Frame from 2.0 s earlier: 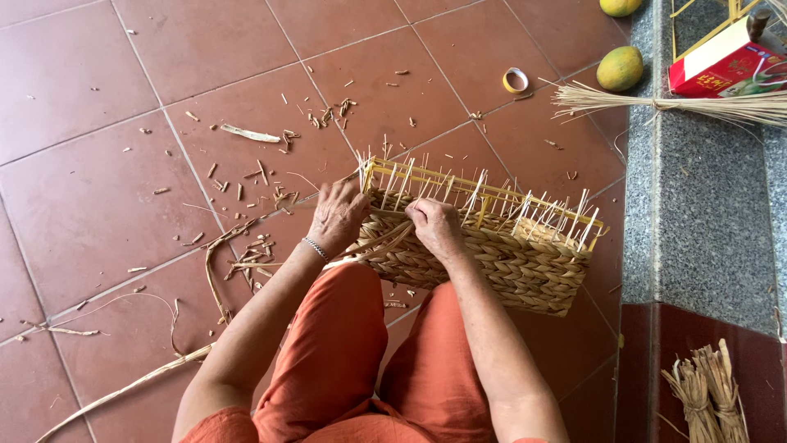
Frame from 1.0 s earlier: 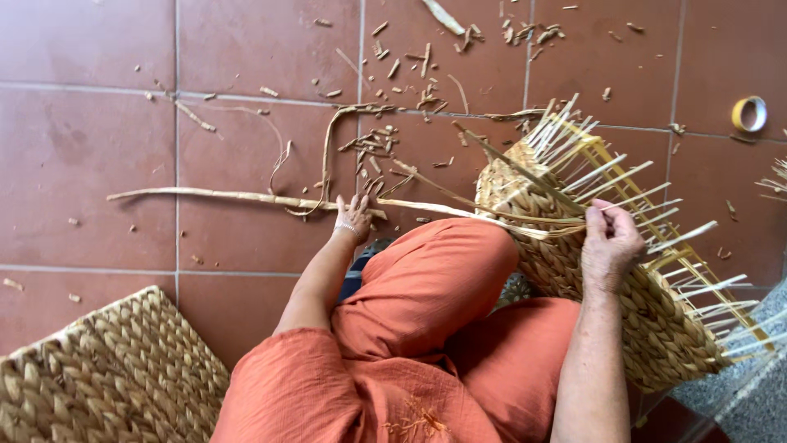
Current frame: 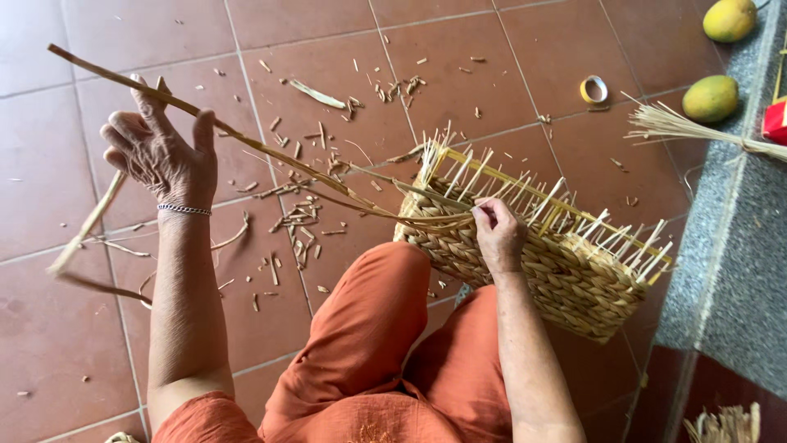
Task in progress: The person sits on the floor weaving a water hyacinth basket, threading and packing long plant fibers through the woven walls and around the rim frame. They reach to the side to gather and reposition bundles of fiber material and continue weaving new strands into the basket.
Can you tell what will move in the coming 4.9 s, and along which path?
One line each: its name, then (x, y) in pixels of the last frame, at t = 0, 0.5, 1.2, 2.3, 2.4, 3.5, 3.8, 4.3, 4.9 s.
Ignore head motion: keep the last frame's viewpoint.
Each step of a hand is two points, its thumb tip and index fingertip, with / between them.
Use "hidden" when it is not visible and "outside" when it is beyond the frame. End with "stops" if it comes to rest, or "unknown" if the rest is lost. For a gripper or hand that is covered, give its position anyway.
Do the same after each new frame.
partly woven basket with yellow frame: (535, 246) (526, 240) (527, 249) (516, 250) (512, 251) (515, 250) (520, 249) stops
long thick pale fiber strand: (96, 215) (160, 179) (266, 144) (329, 179) (335, 183) (370, 186) (361, 223) (376, 243) (398, 235)
thin curled brown fiber strand: (228, 241) (157, 285) stops
left hand: (214, 117)/(158, 83) outside (439, 194)/(442, 194) (401, 221)/(401, 211) (396, 217)/(402, 204) (416, 179)/(428, 190) (431, 217)/(439, 202) (392, 189)/(394, 185) (388, 205)/(382, 203)
right hand: (477, 206)/(479, 203) (470, 202)/(472, 199) (458, 222)/(461, 215) (450, 193)/(443, 186) (447, 200)/(440, 194) (448, 197)/(452, 195) (439, 192)/(440, 197) (448, 182)/(448, 193) (452, 184)/(466, 175)

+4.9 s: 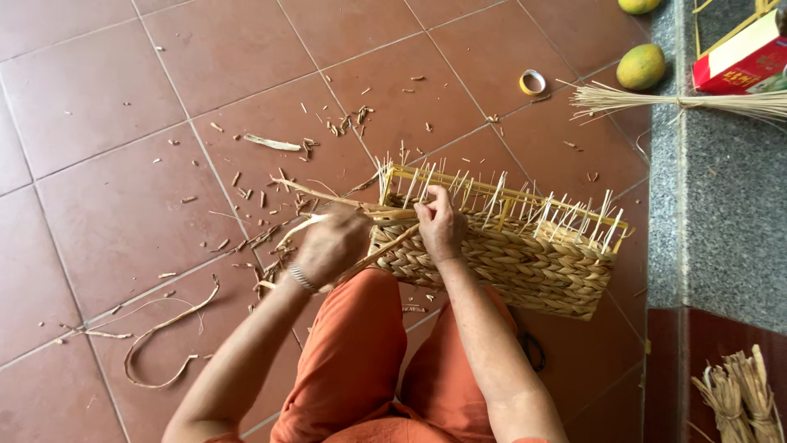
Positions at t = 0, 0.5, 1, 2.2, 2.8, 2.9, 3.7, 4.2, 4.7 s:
long thick pale fiber strand: (373, 257) (366, 240) (301, 130) (314, 216) (339, 216) (336, 219) (368, 164) (338, 153) (316, 124)
left hand: (362, 232)/(357, 231) (371, 252)/(358, 243) (390, 209)/(397, 197) (379, 209)/(376, 201) (374, 243)/(372, 227) (365, 239)/(366, 232) (382, 197)/(392, 193) (394, 193)/(403, 181) (377, 193)/(381, 185)
right hand: (417, 200)/(428, 189) (412, 205)/(407, 203) (410, 212)/(412, 206) (404, 203)/(408, 208) (399, 200)/(391, 200) (396, 205)/(391, 203) (399, 195)/(403, 193) (381, 209)/(389, 210) (417, 204)/(412, 198)

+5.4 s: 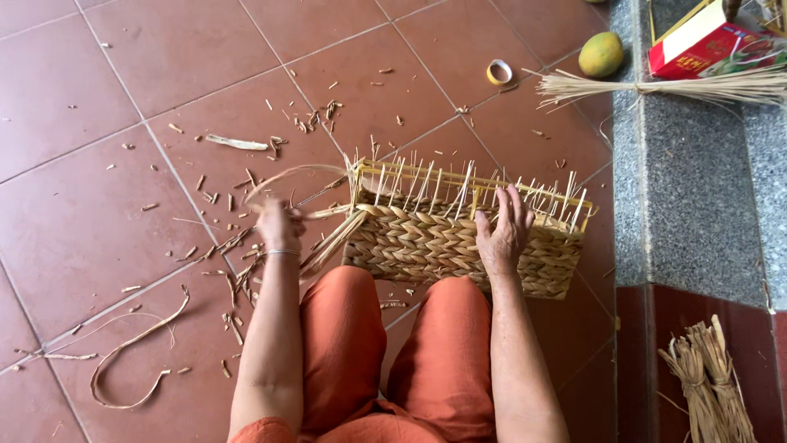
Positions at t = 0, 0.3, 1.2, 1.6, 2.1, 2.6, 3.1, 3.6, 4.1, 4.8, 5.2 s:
partly woven basket with yellow frame: (465, 234) (467, 232) (470, 231) (469, 231) (469, 230) (470, 217) (440, 217) (433, 247) stops
long thick pale fiber strand: (322, 214) (315, 207) (291, 190) (297, 201) (279, 193) (331, 167) (421, 171) (428, 226) (416, 210) (406, 214) (364, 250)
left hand: (277, 191)/(284, 199) (238, 200)/(265, 204) (325, 181)/(330, 185) (350, 222)/(341, 225) (346, 185)/(343, 178) (318, 236)/(317, 228) (371, 252)/(331, 207) (372, 269)/(374, 260) (496, 229)/(490, 224) (510, 248)/(515, 240) (474, 242)/(488, 209)
right hand: (479, 214)/(500, 189) (470, 206)/(485, 189) (364, 194)/(364, 184) (364, 200)/(364, 189) (350, 196)/(364, 192) (387, 165)/(400, 159) (555, 190)/(564, 176) (526, 237)/(533, 222) (531, 231)/(533, 221) (527, 223)/(528, 219) (520, 240)/(516, 236)

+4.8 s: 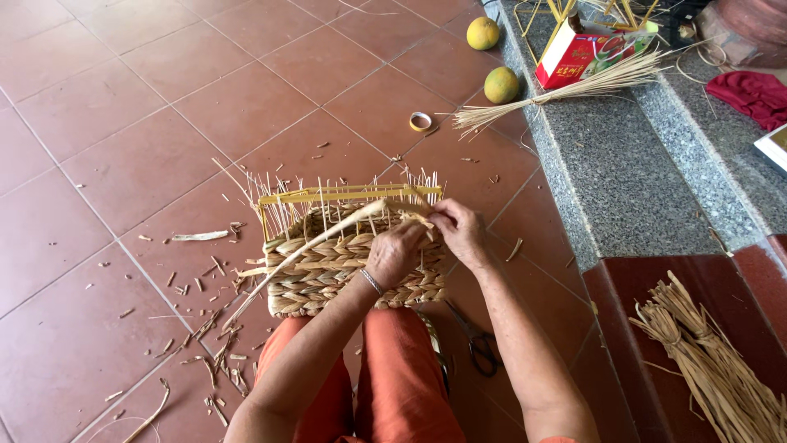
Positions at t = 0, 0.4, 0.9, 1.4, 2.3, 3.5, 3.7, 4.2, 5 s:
long thick pale fiber strand: (326, 234) (294, 272) (283, 269) (286, 262) (326, 232) (354, 241) (357, 236) (342, 239) (299, 200)
left hand: (424, 239)/(426, 231) (392, 243)/(392, 210) (360, 240)/(369, 229) (356, 253)/(359, 247) (395, 228)/(392, 224) (330, 252)/(333, 248) (339, 253)/(348, 235) (318, 245)/(324, 240) (391, 234)/(385, 237)
right hand: (434, 215)/(433, 211) (429, 229)/(424, 227) (419, 219)/(428, 215) (413, 223)/(405, 220) (415, 222)/(413, 219) (403, 222)/(412, 228) (400, 218)/(408, 204) (393, 239)/(388, 231) (399, 219)/(396, 211)

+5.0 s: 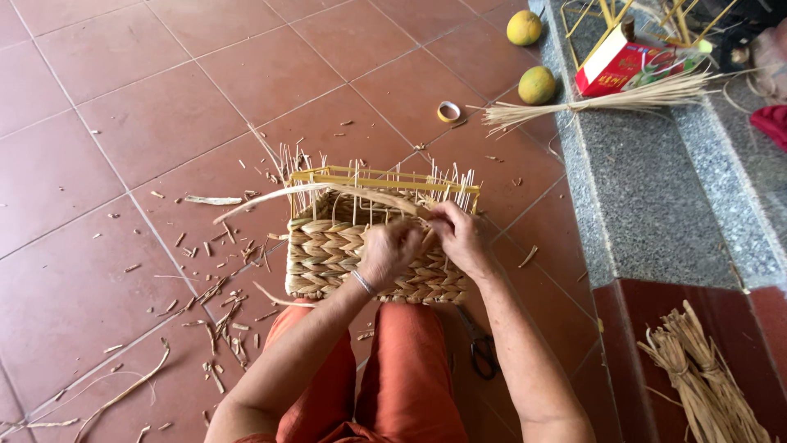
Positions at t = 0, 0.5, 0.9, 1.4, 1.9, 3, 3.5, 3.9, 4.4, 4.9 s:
partly woven basket with yellow frame: (381, 241) (380, 242) (379, 242) (380, 241) (381, 240) (391, 228) (399, 215) (390, 211) (391, 205) (362, 230)
long thick pale fiber strand: (332, 187) (299, 219) (300, 226) (299, 237) (294, 241) (267, 275) (377, 255) (388, 254) (381, 248) hidden
thin curled brown fiber strand: (113, 401) (113, 401) (113, 401) (113, 401) (113, 401) (113, 401) (113, 401) outside (45, 348) (115, 239)
left hand: (422, 235)/(416, 236) (389, 240)/(394, 207) (401, 241)/(406, 226) (396, 269)/(396, 241) (384, 230)/(399, 221) (347, 238)/(349, 219) (134, 360)/(129, 357) (170, 355)/(159, 341) (162, 307)/(164, 296) (303, 254)/(301, 244)
right hand: (433, 220)/(431, 212) (425, 232)/(420, 227) (424, 224)/(422, 220) (408, 219)/(405, 222) (412, 224)/(412, 219) (414, 206)/(415, 201) (456, 204)/(454, 203) (442, 193)/(443, 192) (441, 186)/(444, 184) (402, 220)/(405, 216)

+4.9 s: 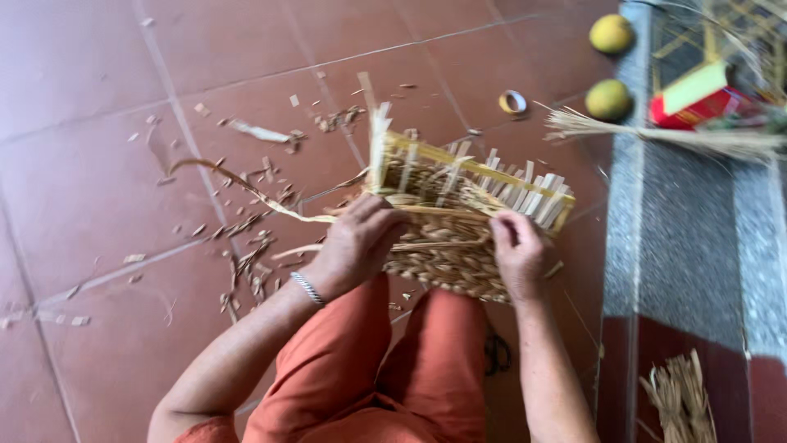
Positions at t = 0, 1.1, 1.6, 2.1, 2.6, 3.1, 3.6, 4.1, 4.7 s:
partly woven basket with yellow frame: (461, 221) (452, 231) (452, 231) (457, 230) (453, 232) (457, 233) (446, 228) (444, 230) (453, 228)
thin curled brown fiber strand: (228, 172) (319, 171) (334, 164) (324, 169) (317, 170) (328, 173) hidden hidden hidden
left hand: (401, 233)/(403, 222) (431, 260)/(441, 238) (359, 216)/(371, 217) (458, 230)/(482, 223) (464, 247)/(470, 228) (461, 171)/(470, 171) (440, 200)/(449, 205) (447, 209)/(442, 211) (396, 118)/(383, 119)
right hand: (495, 218)/(500, 216) (481, 210)/(482, 206) (481, 222)/(470, 216) (479, 236)/(482, 226) (467, 249)/(474, 233) (453, 248)/(470, 242) (444, 243)/(466, 230) (477, 243)/(481, 238) (471, 233)/(472, 222)

